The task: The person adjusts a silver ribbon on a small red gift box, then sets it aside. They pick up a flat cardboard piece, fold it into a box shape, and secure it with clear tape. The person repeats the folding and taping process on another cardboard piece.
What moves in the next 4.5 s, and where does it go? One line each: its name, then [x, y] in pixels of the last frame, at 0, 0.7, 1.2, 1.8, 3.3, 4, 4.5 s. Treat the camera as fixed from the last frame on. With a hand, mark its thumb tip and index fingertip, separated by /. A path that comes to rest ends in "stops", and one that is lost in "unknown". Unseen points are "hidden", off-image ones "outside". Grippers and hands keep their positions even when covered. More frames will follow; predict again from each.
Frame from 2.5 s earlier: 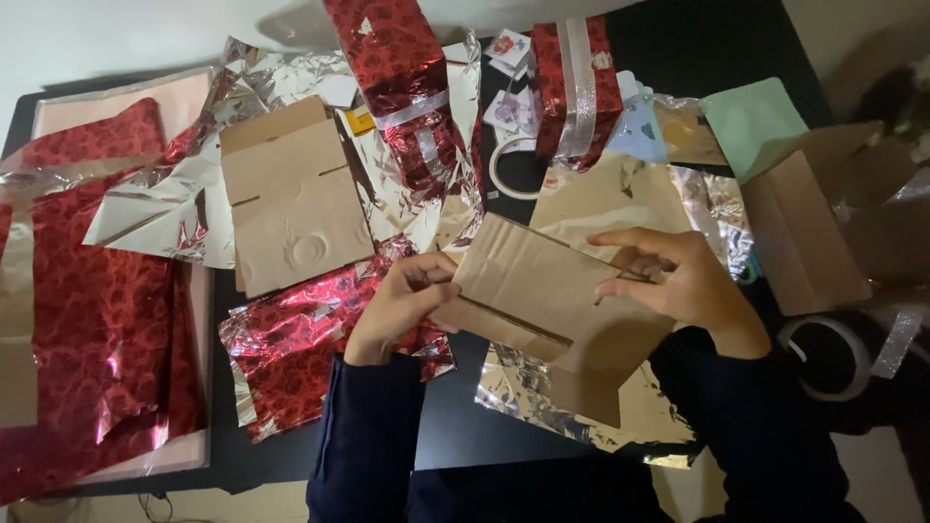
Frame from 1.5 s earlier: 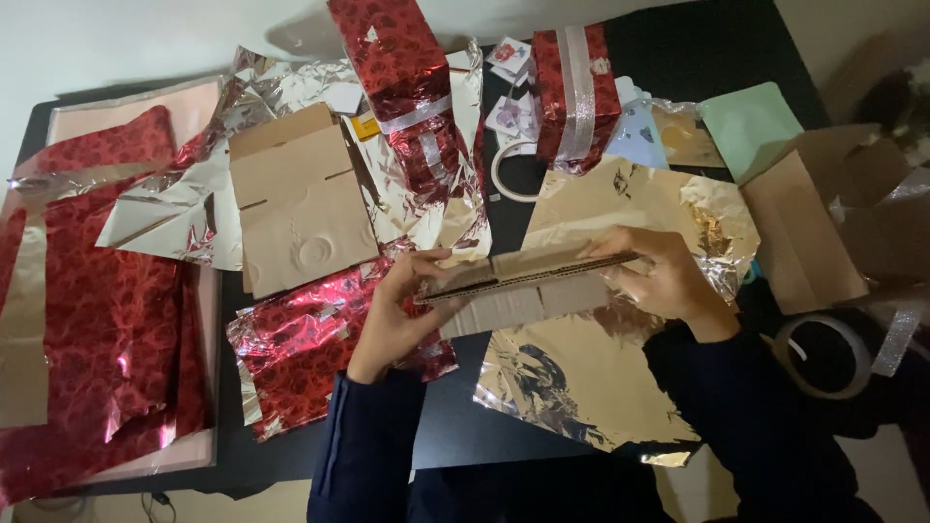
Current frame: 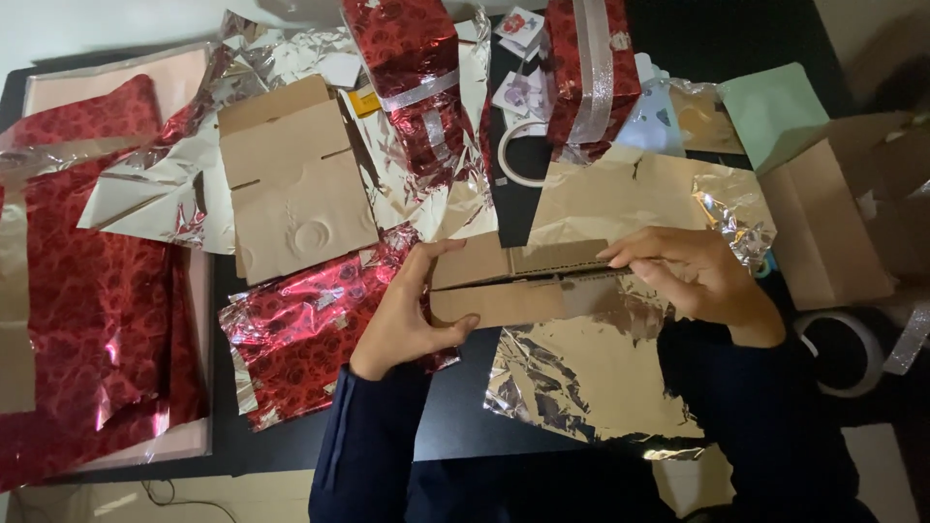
left hand: [475, 318]/[462, 246] [480, 311]/[472, 254] [473, 298]/[474, 267] [478, 294]/[466, 267] [470, 287]/[463, 255] [459, 269]/[457, 259] [463, 296]/[444, 256]
right hand: [635, 264]/[617, 267] [599, 301]/[581, 241] [593, 277]/[580, 251] [595, 277]/[585, 260] [608, 278]/[592, 263] [609, 285]/[605, 267] [629, 265]/[630, 256]

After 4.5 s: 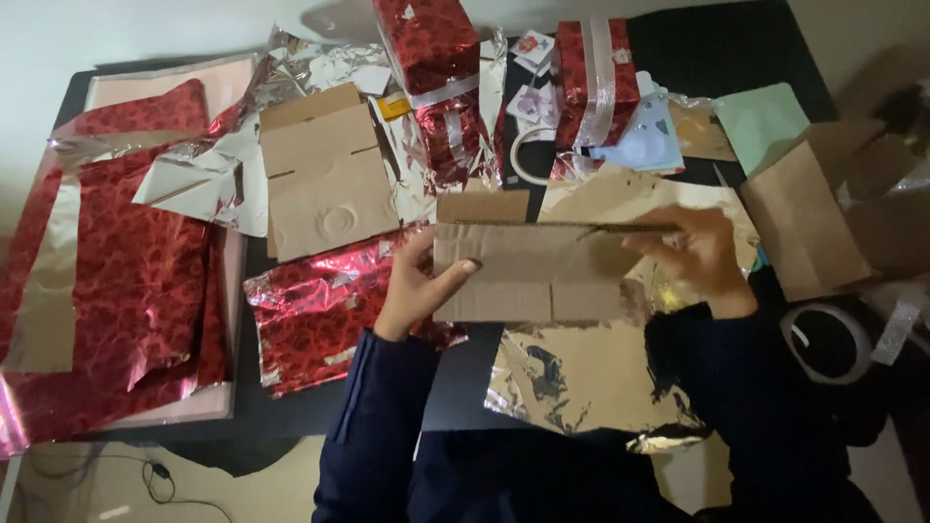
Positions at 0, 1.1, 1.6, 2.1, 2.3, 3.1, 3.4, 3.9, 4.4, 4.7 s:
flattened cardboard box with ribbed creases: [545, 264] [393, 306] [370, 321] [372, 322] [378, 322] [376, 326] [386, 317] stops
flattened cardboard box with circular dents: [328, 180] [328, 180] [328, 180] [328, 180] [328, 180] [328, 180] [328, 180] [322, 182] [311, 177] [388, 220]
left hand: [475, 265]/[459, 229] [329, 336]/[253, 293] [307, 340]/[271, 306] [319, 340]/[285, 312] [328, 340]/[292, 320] [378, 396]/[332, 308] [288, 311]/[262, 264] [293, 257]/[276, 235] [285, 286]/[237, 243] [340, 307]/[318, 284]
right hand: [626, 239]/[626, 231] [439, 246]/[458, 194] [404, 300]/[397, 253] [404, 320]/[393, 268] [407, 318]/[397, 269] [412, 374]/[391, 285] [377, 265]/[375, 218] [370, 215]/[390, 171] [369, 240]/[369, 199] [449, 268]/[452, 234]

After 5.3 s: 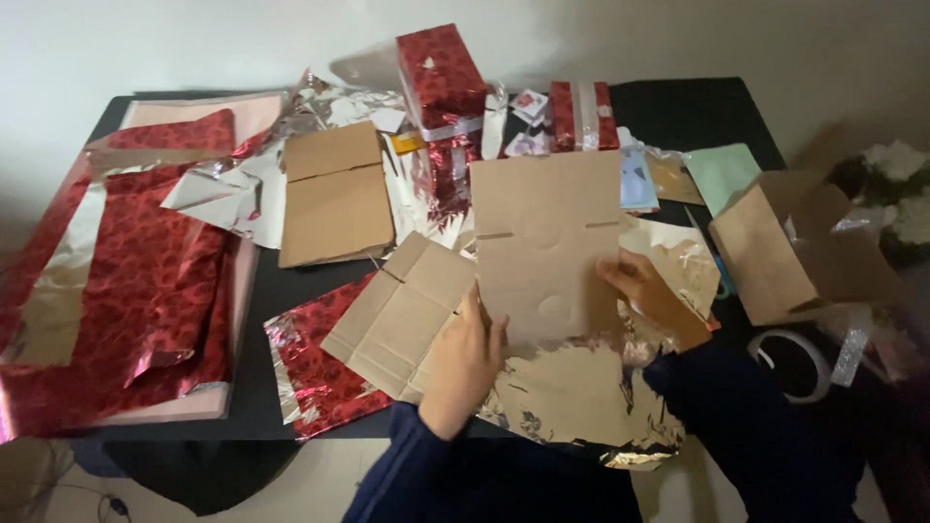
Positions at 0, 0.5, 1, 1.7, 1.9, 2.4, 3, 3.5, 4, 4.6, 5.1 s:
flattened cardboard box with circular dents: [548, 250] [537, 246] [533, 247] [570, 296] [582, 283] [589, 280] [587, 278] [587, 279] [584, 279] [597, 270] [598, 271]
left hand: [504, 320]/[479, 288] [500, 301]/[468, 274] [495, 298]/[467, 273] [510, 286]/[538, 261] [527, 283]/[530, 241] [524, 281]/[530, 258] [515, 284]/[531, 263] [523, 275]/[532, 254] stops
right hand: [592, 255]/[599, 274] [571, 265]/[580, 283] [577, 272]/[578, 276] [613, 269]/[615, 246] [636, 266]/[636, 250] [640, 278]/[647, 254] [636, 281]/[639, 262] [632, 280]/[639, 258] [636, 285]/[644, 288] [648, 278]/[640, 280] [633, 302]/[643, 254]

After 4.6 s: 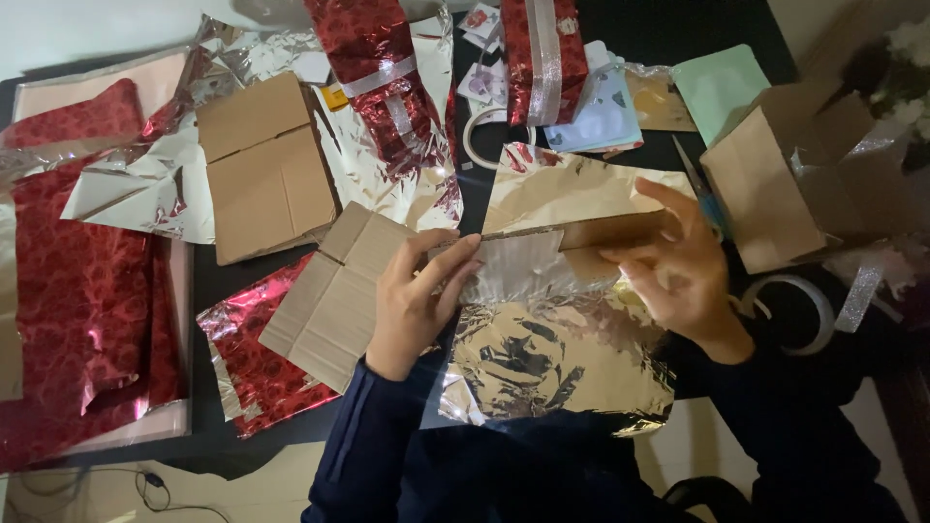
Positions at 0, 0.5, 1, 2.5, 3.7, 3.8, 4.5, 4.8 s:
flattened cardboard box with circular dents: [555, 259] [558, 257] [555, 258] [511, 271] [512, 265] [512, 265] [506, 271] [508, 273]
left hand: [475, 261]/[478, 239] [477, 261]/[478, 236] [477, 264]/[476, 241] [463, 279]/[435, 247] [453, 283]/[439, 274] [449, 281]/[439, 274] [437, 290]/[440, 280] [443, 299]/[441, 271]
right hand: [621, 254]/[612, 258] [607, 278]/[616, 222] [599, 268]/[617, 232] [541, 256]/[563, 231] [583, 241]/[573, 251] [582, 244]/[571, 255] [534, 262]/[564, 230] [553, 327]/[548, 269]

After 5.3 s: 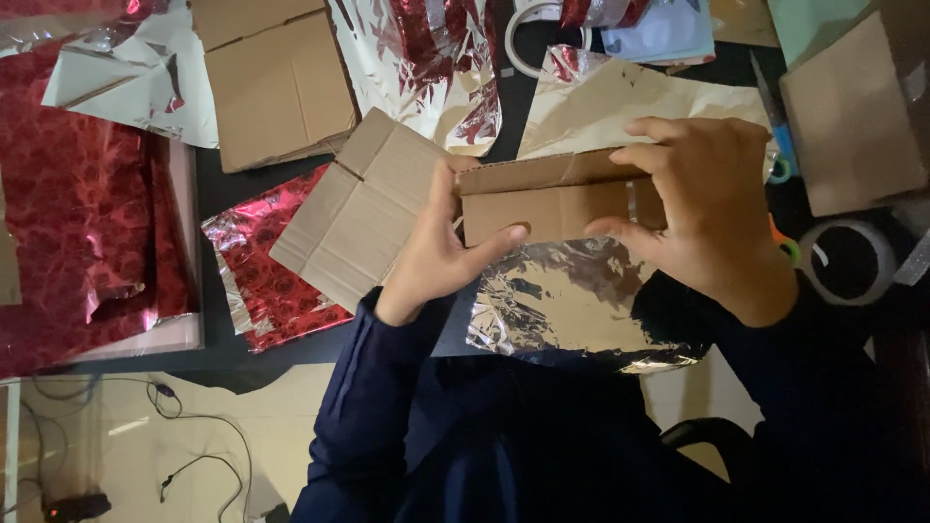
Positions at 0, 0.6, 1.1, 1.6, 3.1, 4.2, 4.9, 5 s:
flattened cardboard box with circular dents: [570, 196] [564, 191] [568, 195] [565, 196] [604, 202] [603, 212] stops
left hand: [522, 230]/[493, 172] [519, 214]/[497, 168] [524, 218]/[504, 178] [536, 214]/[531, 189] [544, 211]/[526, 200] [534, 215]/[525, 201] [546, 215]/[535, 198] [546, 216]/[531, 197]
right hand: [583, 227]/[618, 154] [557, 220]/[626, 150] [558, 216]/[633, 153] [559, 212]/[625, 155] [668, 174]/[670, 181] [657, 155]/[649, 191] [626, 169]/[602, 193] [624, 156]/[607, 182]

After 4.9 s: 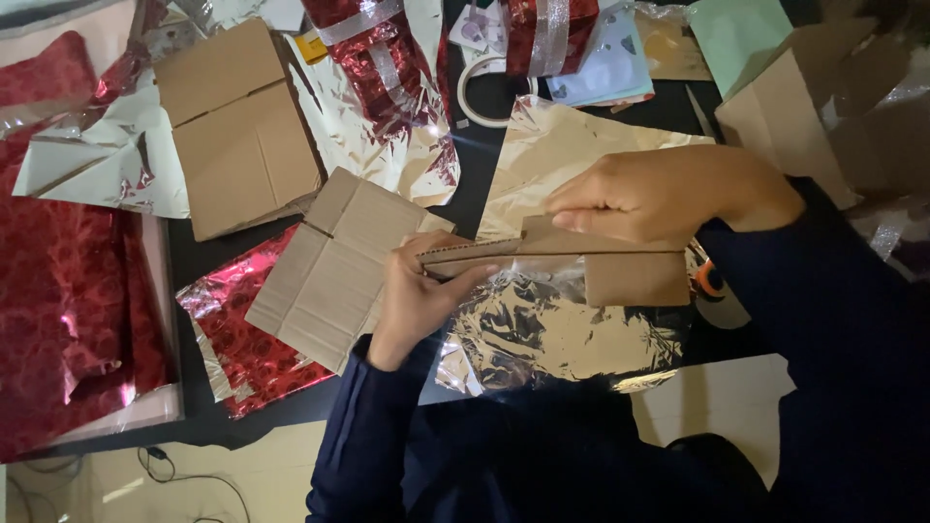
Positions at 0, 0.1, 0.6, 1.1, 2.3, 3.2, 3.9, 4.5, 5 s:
flattened cardboard box with circular dents: [555, 260] [556, 258] [558, 257] [561, 258] [584, 247] [575, 241] [579, 243] [576, 245] [576, 259]
left hand: [501, 270]/[488, 254] [501, 270]/[485, 254] [502, 271]/[488, 257] [506, 268]/[418, 188] [527, 255]/[515, 236] [534, 266]/[534, 198] [539, 262]/[559, 193] [541, 267]/[546, 234] [530, 257]/[535, 259]
right hand: [572, 219]/[557, 239] [571, 205]/[560, 227] [553, 199]/[590, 227] [578, 211]/[568, 227] [644, 238]/[636, 230] [597, 276]/[615, 207] [601, 272]/[612, 206] [601, 269]/[602, 218] [600, 273]/[606, 255]

